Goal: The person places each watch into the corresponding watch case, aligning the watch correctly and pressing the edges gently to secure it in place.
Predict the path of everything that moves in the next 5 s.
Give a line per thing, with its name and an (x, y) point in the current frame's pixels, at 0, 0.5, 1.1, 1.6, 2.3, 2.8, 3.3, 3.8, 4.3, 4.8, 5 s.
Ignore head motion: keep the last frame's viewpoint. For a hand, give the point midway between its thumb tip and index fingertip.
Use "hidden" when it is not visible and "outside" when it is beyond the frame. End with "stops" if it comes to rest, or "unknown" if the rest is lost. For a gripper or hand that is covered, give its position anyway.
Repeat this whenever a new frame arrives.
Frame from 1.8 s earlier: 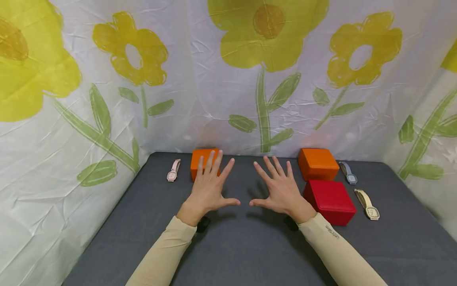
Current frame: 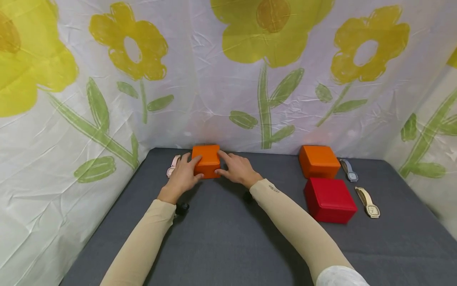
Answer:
orange watch case: (206, 161) (206, 161) (208, 162) (217, 164) (229, 168) stops
left hand: (199, 165) (198, 162) (199, 163) (208, 165) (221, 169) (222, 169) (219, 174) stops
right hand: (212, 162) (209, 162) (211, 161) (219, 164) (232, 167) (237, 169) (237, 167) (238, 166) (236, 169) stops

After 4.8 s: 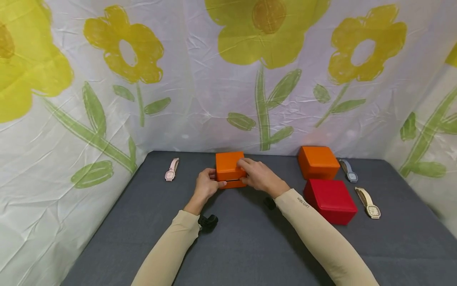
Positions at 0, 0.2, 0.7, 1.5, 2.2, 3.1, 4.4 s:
left hand: (218, 177) (218, 176) (218, 177) (218, 177) (218, 176) (218, 177) (184, 171)
right hand: (235, 175) (235, 174) (234, 168) (233, 149) (233, 138) (238, 138) (231, 168)

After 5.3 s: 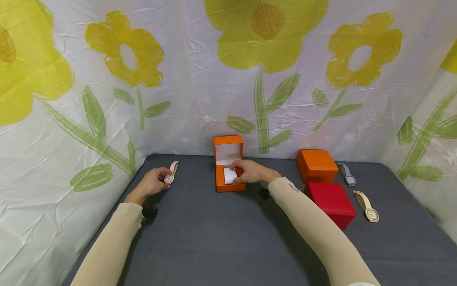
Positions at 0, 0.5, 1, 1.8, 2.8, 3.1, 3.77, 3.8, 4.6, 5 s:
pink wristwatch: (170, 177) (170, 177) (172, 176) (190, 178) (223, 178) (228, 179) (232, 181) (232, 181) (230, 182) (234, 183)
white watch cushion: (230, 175) (230, 175) (230, 174) (232, 174) (237, 178) stops
left hand: (168, 179) (168, 180) (169, 179) (187, 179) (217, 178) (222, 179) (225, 181) stops
right hand: (227, 175) (226, 175) (226, 174) (229, 172) (233, 175) (234, 176) (236, 179) stops

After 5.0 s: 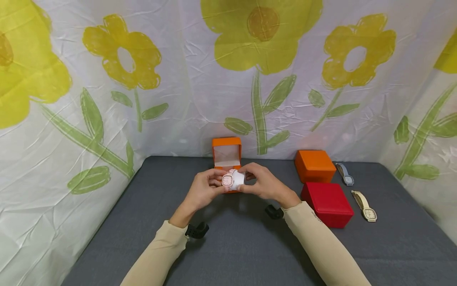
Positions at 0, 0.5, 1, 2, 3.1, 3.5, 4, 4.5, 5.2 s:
white watch cushion: (237, 180) (236, 178) (235, 181) (232, 182) (230, 185) (228, 186) (230, 186) (231, 184) (229, 177)
right hand: (233, 180) (233, 178) (233, 180) (229, 181) (227, 182) (224, 184) (226, 184) (228, 183) (226, 175)

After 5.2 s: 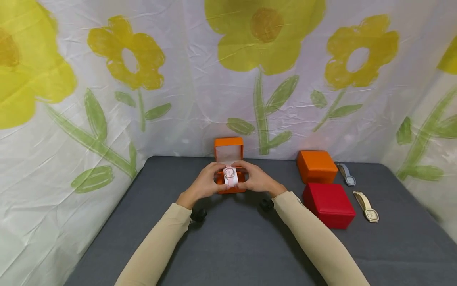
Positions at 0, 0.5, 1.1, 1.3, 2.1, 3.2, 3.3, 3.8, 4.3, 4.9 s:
orange watch case: (229, 165) (229, 165) (229, 165) (229, 165) (229, 167) (230, 173) stops
left hand: (225, 176) (225, 175) (225, 176) (226, 176) (219, 177) stops
right hand: (228, 176) (228, 174) (228, 175) (228, 175) (235, 144) (232, 157) (232, 158) (231, 170) (232, 177) (232, 178)

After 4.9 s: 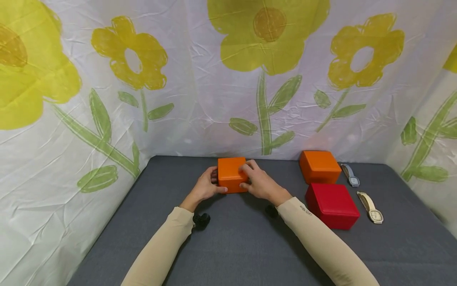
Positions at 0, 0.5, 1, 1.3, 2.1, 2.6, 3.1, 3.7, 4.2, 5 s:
orange watch case: (232, 175) (233, 175) (219, 173) (205, 172) (186, 169) stops
left hand: (219, 177) (218, 175) (205, 172) (191, 170) (172, 166) (173, 165) (201, 167) (248, 181) (277, 193) (311, 205)
right hand: (235, 178) (239, 172) (227, 171) (213, 169) (193, 166) (200, 170) (221, 178) (265, 190) (297, 197) (334, 203)

